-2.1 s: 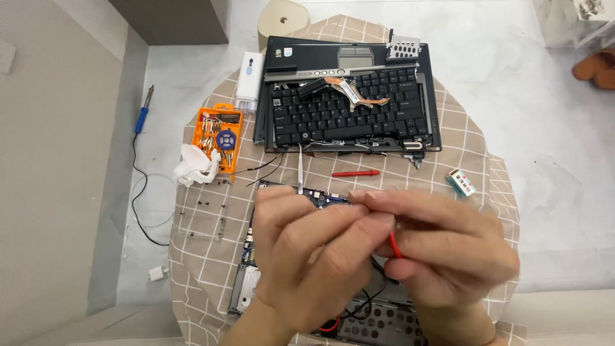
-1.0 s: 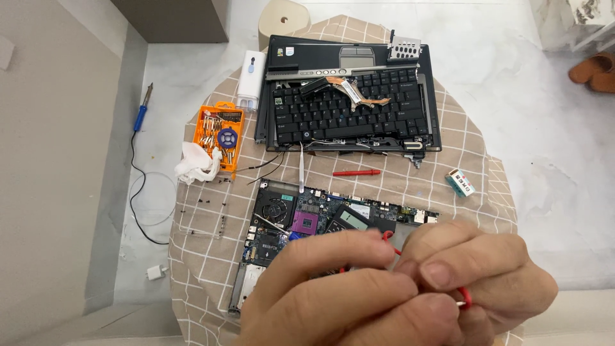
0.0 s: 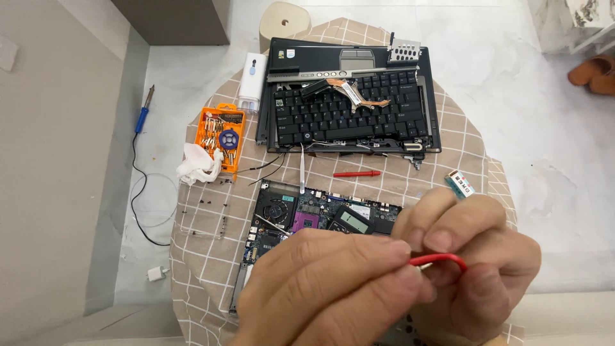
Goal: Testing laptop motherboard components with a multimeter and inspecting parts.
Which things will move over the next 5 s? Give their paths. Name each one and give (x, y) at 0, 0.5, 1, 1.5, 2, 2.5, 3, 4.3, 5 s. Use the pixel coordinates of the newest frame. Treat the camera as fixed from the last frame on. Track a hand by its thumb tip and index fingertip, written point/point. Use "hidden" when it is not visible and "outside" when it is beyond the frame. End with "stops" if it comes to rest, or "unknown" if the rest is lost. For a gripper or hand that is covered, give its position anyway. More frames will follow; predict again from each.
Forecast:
red multimeter test lead wire: (442, 259) (394, 260) (411, 283) (439, 307) (460, 326) (477, 339) (487, 341) (500, 331) (381, 276)
small metal probe tip: (424, 266) (361, 228) (373, 234) (405, 345) (449, 343) outside outside (469, 344) outside
left hand: (430, 288)/(422, 271) (352, 237)/(339, 227) (369, 244)/(353, 233) outside/(379, 316) outside outside/(450, 325) outside/(457, 340) outside/(452, 316) outside/(446, 318)
right hand: (483, 272)/(439, 281) (428, 271)/(393, 285) (447, 316)/(399, 304) (467, 343)/(439, 308) outside/(463, 321) outside/(480, 327) outside/(484, 328) outside/(523, 317) (489, 345)/(477, 333)

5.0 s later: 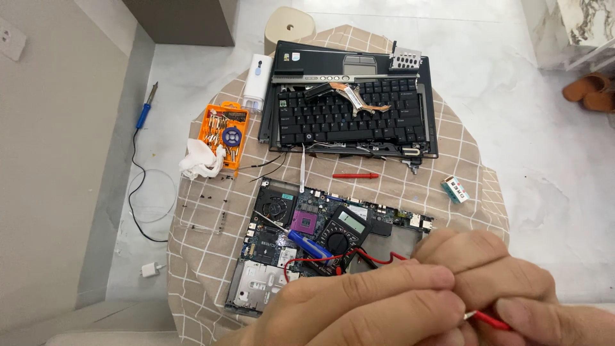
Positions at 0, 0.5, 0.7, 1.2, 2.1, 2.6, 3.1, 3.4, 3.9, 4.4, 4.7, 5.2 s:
red multimeter test lead wire: (384, 261) (378, 260) (378, 255) (387, 250) (464, 276) (398, 247) (403, 245) (405, 248) (404, 249) (399, 258) (363, 253) (361, 251)
small metal probe tip: (469, 314) (463, 315) (464, 316) (459, 307) (446, 284) (464, 297) (482, 310) (484, 313) (487, 325) (483, 320) (485, 326) (484, 327)
left hand: outside/(446, 289) (408, 344)/(439, 290) (402, 332)/(437, 291) (404, 283)/(409, 307) (458, 328)/(433, 306) (422, 306)/(421, 288) (413, 303)/(411, 280) (414, 304)/(415, 278) (460, 303)/(462, 278) (457, 282)/(462, 277) (413, 293)/(424, 287) (447, 312)/(455, 313)
right hand: (484, 322)/(472, 314) (470, 298)/(478, 315) (463, 305)/(467, 319) (424, 279)/(442, 344) (477, 289)/(498, 285) (472, 324)/(501, 312) (486, 334)/(501, 323) (496, 338)/(501, 324) (517, 337)/(501, 324) (462, 316)/(485, 302) (499, 343)/(491, 330) (492, 336)/(489, 330)

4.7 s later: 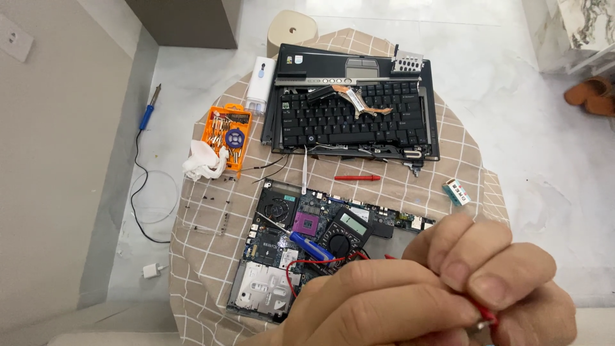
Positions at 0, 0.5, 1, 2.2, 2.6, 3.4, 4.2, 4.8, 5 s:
red multimeter test lead wire: (361, 255) (360, 252) (475, 288) (417, 249) (392, 227) (394, 286) (331, 320) (331, 325) (335, 325)
small metal probe tip: (480, 326) (479, 327) (421, 307) hidden hidden hidden hidden hidden hidden
left hand: (409, 293)/(421, 288) (442, 312)/(451, 313) (418, 338)/(403, 319) (407, 249)/(410, 248) (389, 228)/(380, 233) (337, 257)/(340, 236) (348, 231)/(327, 252) (346, 212)/(331, 219) (337, 190)/(325, 195)
right hand: (495, 343)/(488, 330) (488, 336)/(485, 331) (518, 303)/(510, 309) (445, 251)/(440, 229) (407, 224)/(409, 213) (350, 216)/(361, 236) (363, 247)/(357, 220) (367, 199)/(360, 192) (357, 188)/(354, 185)

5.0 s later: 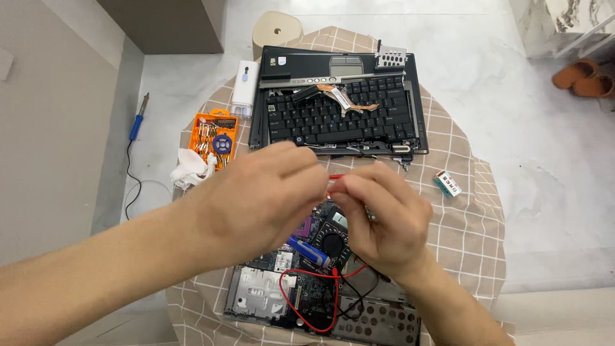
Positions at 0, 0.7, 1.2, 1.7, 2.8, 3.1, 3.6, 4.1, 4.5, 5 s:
red multimeter test lead wire: (322, 330) (329, 335) (361, 324) (363, 321) (416, 230) (429, 226) (349, 280) (364, 275) (387, 246) (383, 239)
left hand: (319, 194)/(307, 200) (324, 219)/(301, 218) (432, 278)/(380, 255) (410, 258)/(399, 238) (409, 227)/(381, 234) (383, 208)/(373, 244) (385, 224)/(391, 223) (342, 171)/(314, 183) (351, 197)/(342, 196) (372, 244)/(366, 245)
right hand: (339, 190)/(337, 187) (321, 221)/(319, 213) (391, 242)/(386, 240) (404, 231)/(369, 206) (423, 235)/(427, 213) (435, 226)/(426, 216) (387, 213)/(364, 208) (428, 213)/(422, 246) (479, 250)/(451, 262) (475, 238)/(447, 243)

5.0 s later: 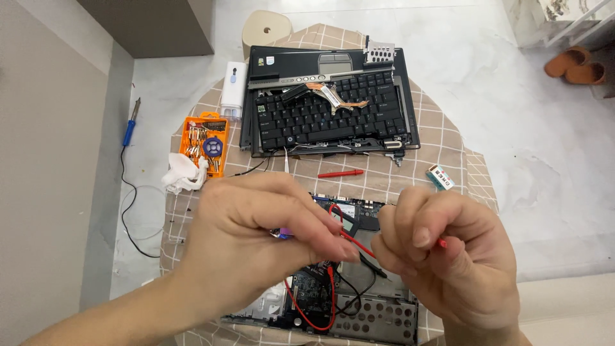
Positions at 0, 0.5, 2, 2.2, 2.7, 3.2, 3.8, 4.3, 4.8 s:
red multimeter test lead wire: (357, 244) (358, 243) (385, 262) (383, 262) (370, 261) (359, 263) (355, 262) (351, 265) (363, 248)
left hand: (349, 248)/(342, 251) (356, 278)/(349, 291) (389, 322)/(402, 328) (385, 291)/(399, 309) (372, 266)/(289, 336) (383, 275)/(351, 335) (366, 284)/(384, 302) (358, 316)/(390, 291) (406, 306)/(400, 284)
right hand: (445, 241)/(421, 246) (439, 257)/(426, 260) (382, 268)/(421, 286) (383, 285)/(413, 287) (378, 295)/(396, 285) (396, 316)/(402, 294) (383, 309)/(397, 299) (372, 308)/(398, 283) (392, 296)/(392, 293)

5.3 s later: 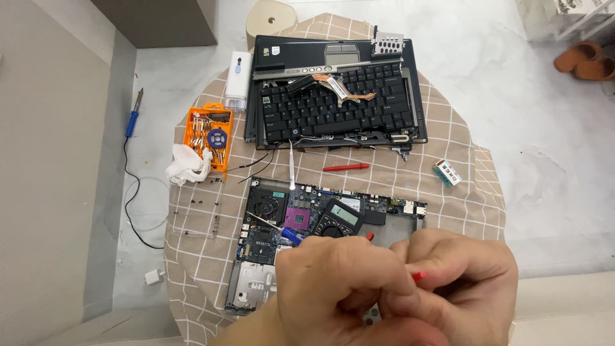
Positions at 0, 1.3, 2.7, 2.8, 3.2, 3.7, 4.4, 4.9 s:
red multimeter test lead wire: (418, 276) (355, 235) (367, 232) (363, 229) (391, 329) (403, 322) (421, 310) (398, 214)
left hand: (419, 335)/(403, 294) (409, 309)/(415, 301) (386, 282)/(381, 270) (385, 274)/(389, 270) (389, 281)/(408, 293) (403, 331)/outside (393, 301)/(410, 313) (389, 239)/(382, 228)
right hand: (396, 295)/(410, 283) (409, 324)/(436, 291) (405, 296)/(421, 276) (398, 290)/(419, 267) (424, 318)/(427, 293) outside/(428, 331) (410, 314)/(432, 306) (421, 194)/(456, 161)

